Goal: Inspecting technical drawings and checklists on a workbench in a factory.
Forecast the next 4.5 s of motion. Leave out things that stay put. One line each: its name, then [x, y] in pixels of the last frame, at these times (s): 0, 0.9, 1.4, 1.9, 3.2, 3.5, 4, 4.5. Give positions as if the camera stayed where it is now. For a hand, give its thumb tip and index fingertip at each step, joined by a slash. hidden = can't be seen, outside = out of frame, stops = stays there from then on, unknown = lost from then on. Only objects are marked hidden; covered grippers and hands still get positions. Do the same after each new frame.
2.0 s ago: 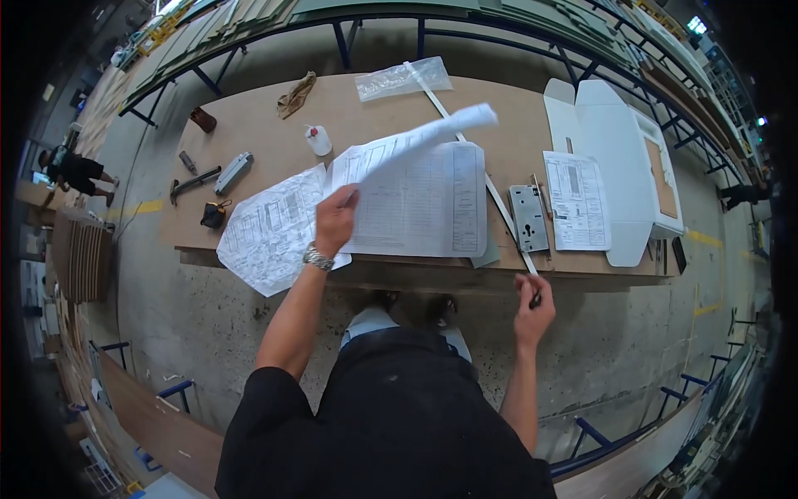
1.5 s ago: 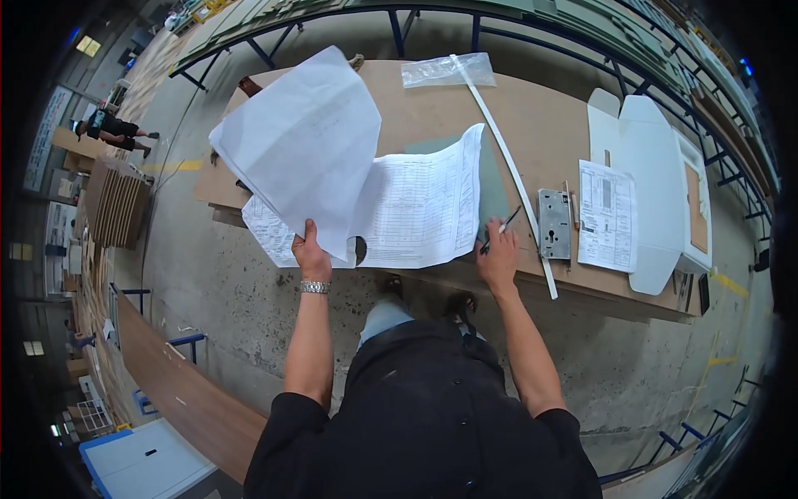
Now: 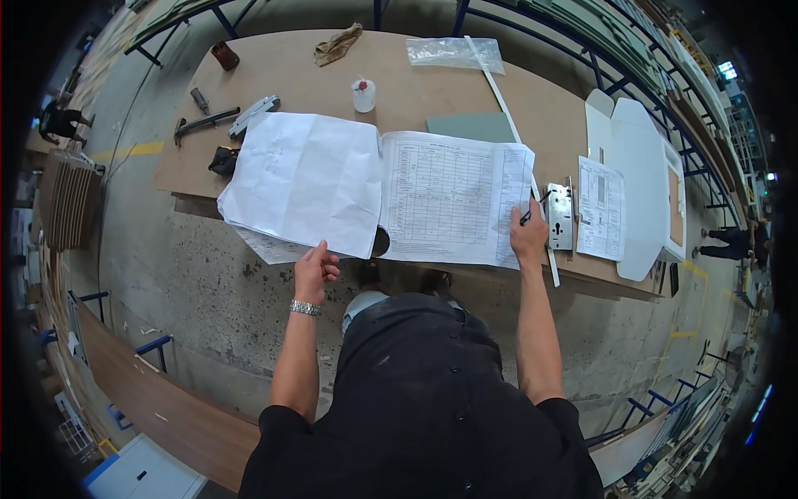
black and silver marker pen: [535, 208] [541, 221] [535, 225] [541, 220] [515, 219] stops
green laminate sheet: [471, 130] [471, 130] [471, 130] [483, 131] [503, 134] stops
left hand: [324, 241]/[329, 253] [410, 233]/[411, 208] [409, 231]/[404, 205] [409, 233]/[406, 209] [401, 223]/[393, 197] [398, 220]/[392, 197] [391, 213]/[390, 199] [393, 214]/[386, 203]
right hand: [517, 209]/[526, 199] [527, 232]/[534, 209] [519, 241]/[534, 214] [520, 235]/[534, 213] [486, 232]/[504, 214] [486, 231]/[504, 215] unknown

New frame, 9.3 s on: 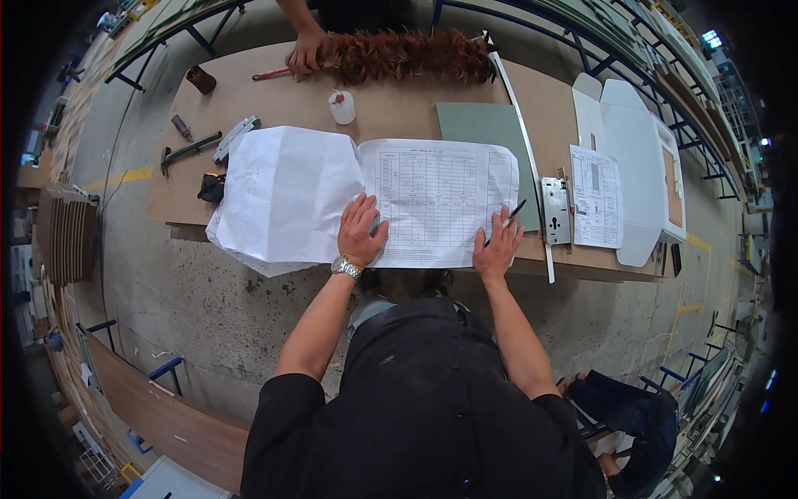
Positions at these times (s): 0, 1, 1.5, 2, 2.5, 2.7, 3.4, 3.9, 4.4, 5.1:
black and silver marker pen: hidden [492, 200] [495, 198] [493, 216] [496, 222] [496, 223] [497, 224] [498, 223] [501, 232] [542, 359]
left hand: [383, 222]/[376, 215] [367, 208]/[359, 200] [369, 198]/[360, 186] [374, 216]/[377, 205] [378, 220]/[382, 209] [377, 219]/[380, 208] [380, 220]/[382, 209] [380, 221]/[383, 213] [383, 210]/[380, 199] [425, 261]/[422, 242]

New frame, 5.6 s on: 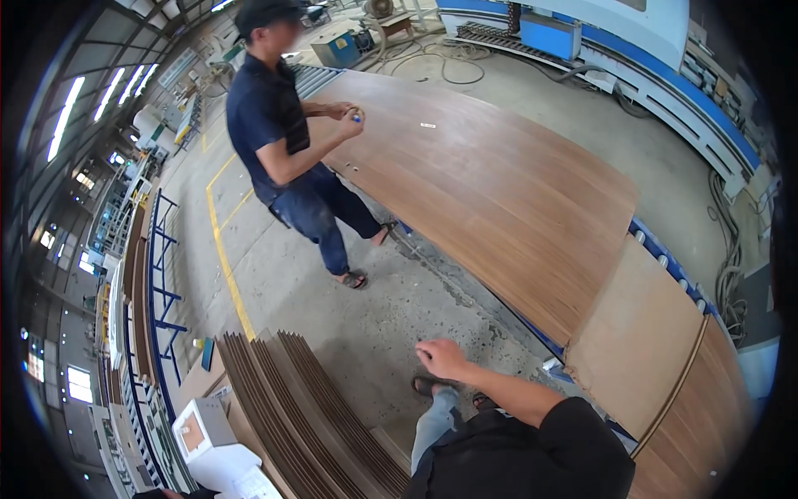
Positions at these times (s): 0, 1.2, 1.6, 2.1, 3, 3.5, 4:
black and silver marker pen: hidden [484, 193] [483, 191] [469, 174] [441, 199] [442, 197] hidden
left hand: [394, 483]/[391, 484] [347, 353]/[345, 360] [332, 295]/[333, 300] [351, 322]/[352, 330] [361, 329]/[362, 337] [363, 337]/[362, 344] [479, 435]/[474, 438]
right hand: [420, 354]/[420, 352] [465, 206]/[476, 192] [464, 203]/[475, 189] [452, 188]/[459, 175] [430, 215]/[433, 199] [432, 215]/[438, 199] [426, 271]/[416, 250]

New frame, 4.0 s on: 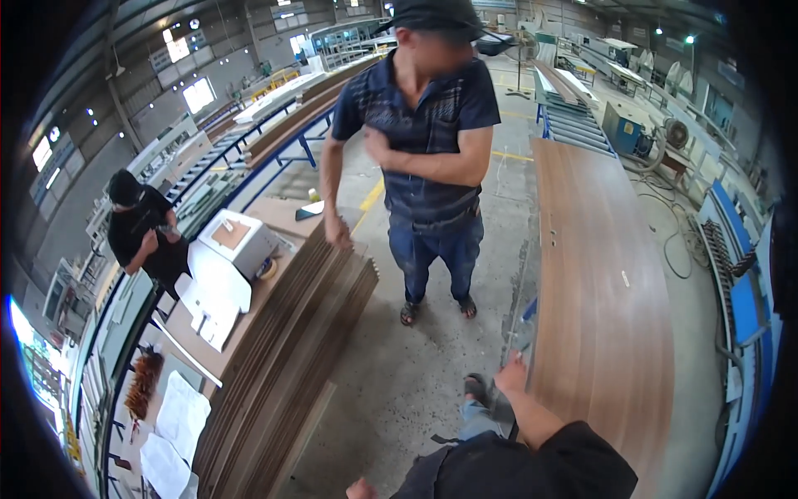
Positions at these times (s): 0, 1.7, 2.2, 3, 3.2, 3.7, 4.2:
black and silver marker pen: hidden [345, 444] [227, 484] [84, 450] [103, 472] [149, 399] [204, 374]
left hand: [373, 481]/[369, 477] outside outside [175, 492]/[169, 493] stops
right hand: [504, 368]/[518, 349] [334, 447]/[347, 443] [226, 489]/[227, 488] unknown

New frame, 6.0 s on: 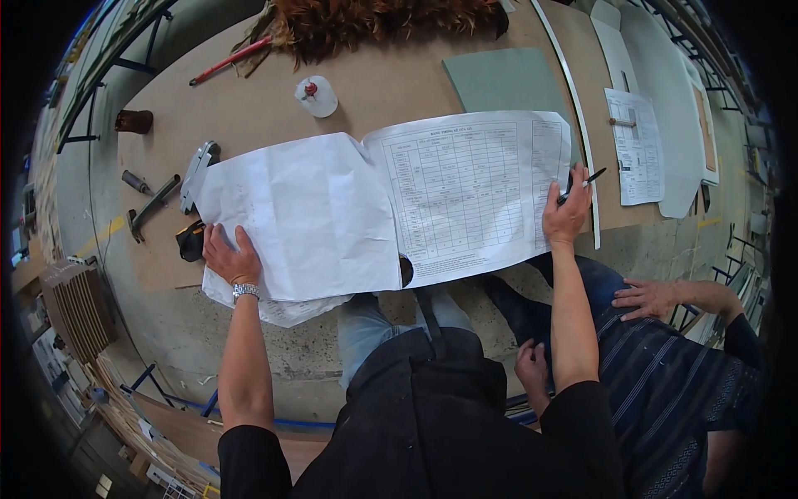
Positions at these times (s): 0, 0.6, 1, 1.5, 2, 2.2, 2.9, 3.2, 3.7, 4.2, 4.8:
black and silver marker pen: [582, 185] [594, 190] [509, 220] [483, 228] [358, 306] [397, 264] [490, 208] [493, 206] [499, 214] [496, 212] [501, 219]
right hand: [556, 184]/[574, 169] [565, 184]/[594, 167] [546, 208]/[519, 193] [473, 221]/[462, 217] [356, 286]/[328, 328] [391, 253]/[358, 269] [480, 196]/[472, 188] [490, 193]/[481, 183] [479, 196]/[479, 195] [476, 195]/[477, 194] [483, 199]/[484, 197]

